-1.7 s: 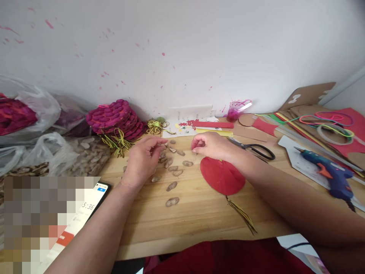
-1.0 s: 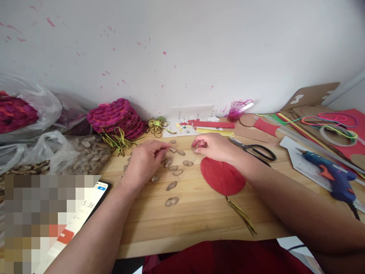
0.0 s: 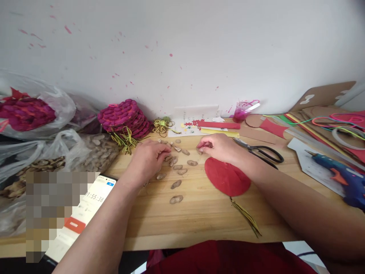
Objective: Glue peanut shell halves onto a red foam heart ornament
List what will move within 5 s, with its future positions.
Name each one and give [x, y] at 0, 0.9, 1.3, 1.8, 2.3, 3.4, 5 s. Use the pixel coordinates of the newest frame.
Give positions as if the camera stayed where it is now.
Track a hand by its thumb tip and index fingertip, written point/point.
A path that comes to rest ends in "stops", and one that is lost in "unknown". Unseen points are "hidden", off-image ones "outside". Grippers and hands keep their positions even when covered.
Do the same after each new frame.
peanut shell half: hidden [182, 154] [185, 152] [188, 150] [188, 150] [193, 157] [189, 150]
left hand: [168, 152]/[171, 153] [184, 158]/[179, 154] [180, 153]/[176, 151] [173, 152]/[178, 150] [180, 156]/[183, 156] [187, 158]/[194, 152] [187, 151]/[182, 145]
right hand: [200, 149]/[198, 150] [183, 158]/[184, 156] [188, 154]/[187, 152] [190, 150]/[189, 148] [191, 150]/[189, 148] [192, 158]/[192, 156] [265, 160]/[265, 160]

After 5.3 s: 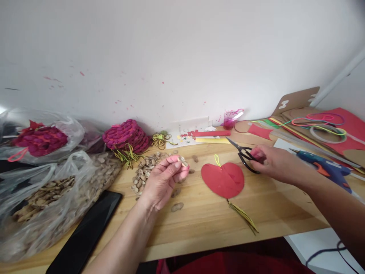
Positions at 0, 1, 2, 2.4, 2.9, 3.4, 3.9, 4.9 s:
black-handled scissors: [246, 155] [199, 173] [199, 174] [200, 171] [201, 167] [201, 169] [198, 171] [202, 167]
peanut shell half: [184, 161] [177, 160] [177, 163] [178, 163] [179, 163] [177, 161] [177, 161] [175, 158]
left hand: [181, 163]/[178, 160] [177, 162]/[173, 159] [174, 164]/[174, 160] [175, 165]/[174, 161] [175, 165]/[175, 160] [175, 163]/[174, 158] [176, 162]/[173, 158] [173, 161]/[171, 158]
right hand: [249, 162]/[252, 159] [193, 182]/[208, 176] [193, 181]/[208, 176] [195, 179]/[211, 175] [195, 174]/[210, 173] [195, 179]/[210, 173] [192, 179]/[209, 173] [193, 173]/[211, 171]

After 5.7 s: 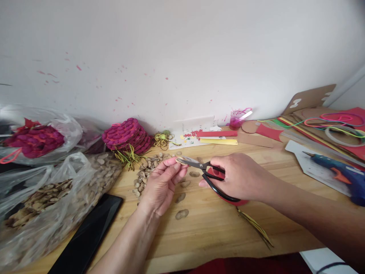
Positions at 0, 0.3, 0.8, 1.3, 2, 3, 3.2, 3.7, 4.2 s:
black-handled scissors: [209, 174] [208, 174] [196, 155] [195, 156] [187, 146] [188, 149] [187, 149] [182, 147] hidden
peanut shell half: [181, 161] [181, 161] [187, 166] [187, 167] [182, 162] [184, 166] [183, 165] [167, 156] hidden
left hand: [180, 164]/[176, 160] [180, 163]/[176, 160] [185, 168]/[181, 164] [187, 169]/[182, 165] [181, 164]/[175, 161] [182, 166]/[178, 162] [183, 166]/[178, 162] [169, 157]/[162, 154] [173, 175]/[180, 170]
right hand: [202, 182]/[220, 177] [202, 183]/[221, 179] [186, 170]/[192, 168] [191, 170]/[195, 169] [183, 159]/[186, 159] [185, 162]/[190, 162] [185, 162]/[187, 162] [182, 156]/[185, 155] unknown

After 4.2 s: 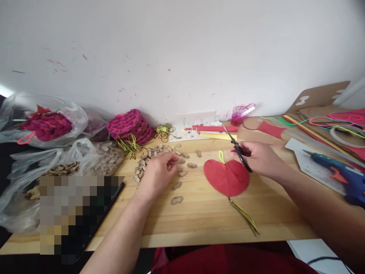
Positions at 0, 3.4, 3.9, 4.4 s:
peanut shell half: hidden hidden [150, 174] [147, 203]
left hand: [172, 165]/[178, 161] [149, 163]/[149, 164] [154, 176]/[151, 175] [152, 204]/[146, 203]

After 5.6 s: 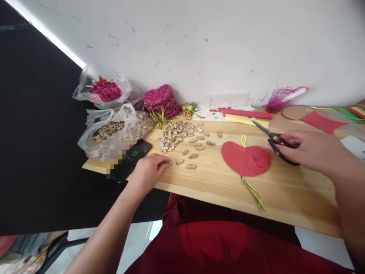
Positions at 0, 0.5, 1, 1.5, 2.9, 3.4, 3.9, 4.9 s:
black-handled scissors: [275, 142] [232, 162] [206, 173] [204, 179] [195, 170] [194, 165] [196, 169] [197, 171]
peanut shell half: [170, 162] [182, 165] [179, 171] [177, 175] [167, 168] [165, 163] [167, 170] [168, 172]
left hand: [169, 164]/[172, 162] [181, 167]/[181, 164] [178, 171]/[178, 168] [178, 178]/[178, 174] [165, 168]/[168, 173] [164, 167]/[169, 161] [163, 171]/[170, 166] [165, 173]/[171, 167]
right hand: [272, 145]/[278, 144] [227, 173]/[237, 163] [202, 181]/[210, 169] [197, 186]/[208, 176] [189, 181]/[207, 171] [191, 173]/[203, 167] [192, 176]/[206, 169] [191, 182]/[212, 170]

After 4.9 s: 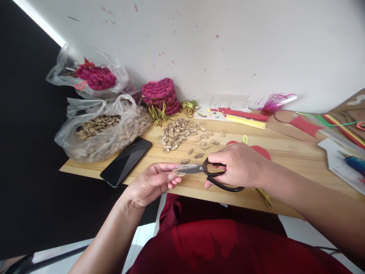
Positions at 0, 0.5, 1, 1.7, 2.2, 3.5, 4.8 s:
black-handled scissors: [209, 171] [208, 171] [209, 166] [203, 177] [204, 178] [204, 175] [203, 175]
peanut shell half: [179, 174] [179, 174] [176, 164] [180, 164] [182, 165] [179, 170] [177, 175]
left hand: [178, 175]/[181, 168] [177, 176]/[181, 168] [178, 171]/[177, 161] [186, 170]/[174, 160] [185, 168]/[177, 163] [181, 171]/[176, 167] [176, 175]/[176, 172]
right hand: [204, 183]/[223, 170] [203, 180]/[223, 170] [203, 173]/[221, 170] [198, 184]/[212, 179] [199, 184]/[215, 180] [196, 181]/[214, 177] [196, 180]/[217, 174]

